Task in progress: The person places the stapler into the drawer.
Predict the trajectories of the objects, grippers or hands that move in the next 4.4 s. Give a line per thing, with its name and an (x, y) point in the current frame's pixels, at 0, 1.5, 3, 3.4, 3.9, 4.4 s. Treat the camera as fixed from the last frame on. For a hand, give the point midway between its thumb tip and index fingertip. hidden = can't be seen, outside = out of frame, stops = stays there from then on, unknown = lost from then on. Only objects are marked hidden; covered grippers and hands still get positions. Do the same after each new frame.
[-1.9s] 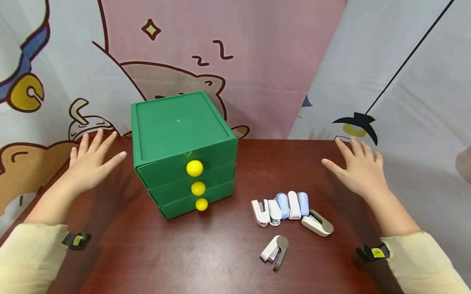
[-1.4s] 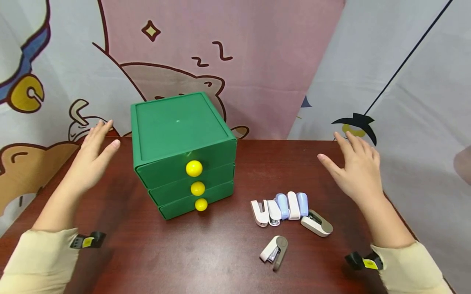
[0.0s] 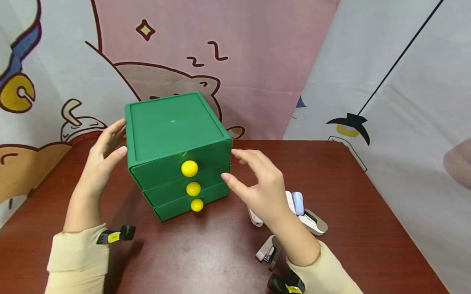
green drawer with yellow knob: (185, 165) (186, 171) (198, 210) stops
right hand: (232, 165) (194, 179) (209, 223) (232, 222) (267, 208) (279, 204)

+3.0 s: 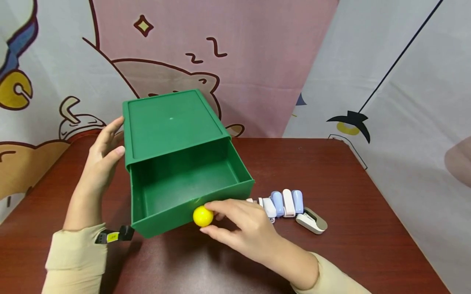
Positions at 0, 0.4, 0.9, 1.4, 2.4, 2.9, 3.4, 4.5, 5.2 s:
light blue mini stapler: (277, 203) (277, 203) (277, 203) (277, 203) (278, 203) (278, 200) (281, 188) (237, 152) (219, 163)
right hand: (208, 222) (231, 221) (267, 206) (279, 202) (280, 204) (283, 200) (285, 186) (241, 152) (221, 164)

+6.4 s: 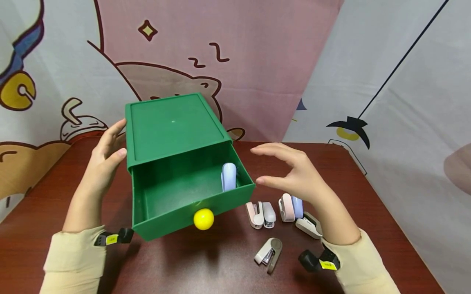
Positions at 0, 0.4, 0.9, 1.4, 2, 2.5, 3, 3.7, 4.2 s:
pale pink mini stapler: (287, 207) (287, 207) (287, 207) (287, 207) (287, 207) (288, 200) (286, 187) (273, 164) (237, 159)
right hand: (261, 168) (277, 183) (288, 198) (290, 206) (289, 206) (290, 199) (289, 184) (276, 163) (239, 158)

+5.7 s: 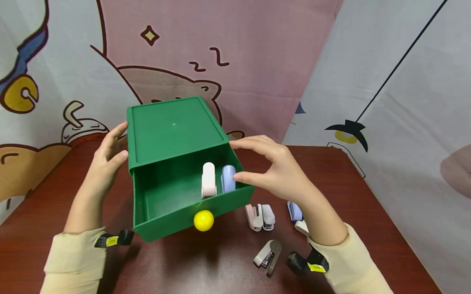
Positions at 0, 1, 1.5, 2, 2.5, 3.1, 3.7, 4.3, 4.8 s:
white mini stapler: (268, 216) (268, 216) (268, 216) (268, 216) (271, 213) (275, 189) (270, 166) (226, 162) (193, 171)
right hand: (238, 162) (270, 193) (271, 208) (270, 213) (273, 210) (278, 187) (275, 163) (229, 162) (194, 171)

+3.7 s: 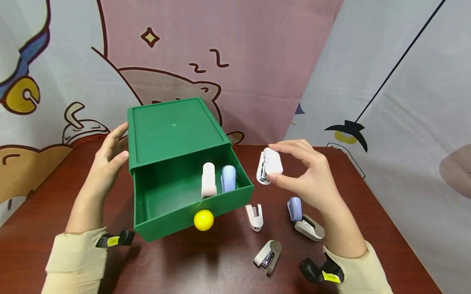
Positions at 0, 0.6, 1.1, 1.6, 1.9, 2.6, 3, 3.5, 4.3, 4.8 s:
green drawer with yellow knob: (197, 212) (197, 212) (197, 212) (197, 212) (197, 212) (197, 212) (197, 212) (197, 213) (192, 195) (185, 169)
white mini stapler: (269, 166) (226, 162) (193, 171) (189, 180) (190, 186) (192, 191) (192, 191) (192, 191) (192, 191) hidden
right hand: (274, 163) (229, 162) (194, 171) (189, 182) (190, 184) (200, 185) (209, 202) (210, 226) (200, 206) (193, 176)

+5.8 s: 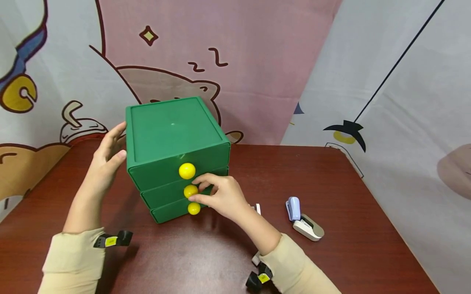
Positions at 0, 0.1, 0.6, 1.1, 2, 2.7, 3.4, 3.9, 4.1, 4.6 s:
green drawer with yellow knob: (186, 189) (186, 189) (190, 199) (197, 221) (199, 230) stops
pale pink mini stapler: (257, 210) (257, 210) (257, 210) (257, 210) (257, 210) (257, 210) (254, 218) (255, 212) (256, 208) (260, 193)
right hand: (196, 193) (195, 194) (199, 205) (208, 232) (245, 222) (260, 213) (259, 217) (262, 212) (264, 207) (266, 193)

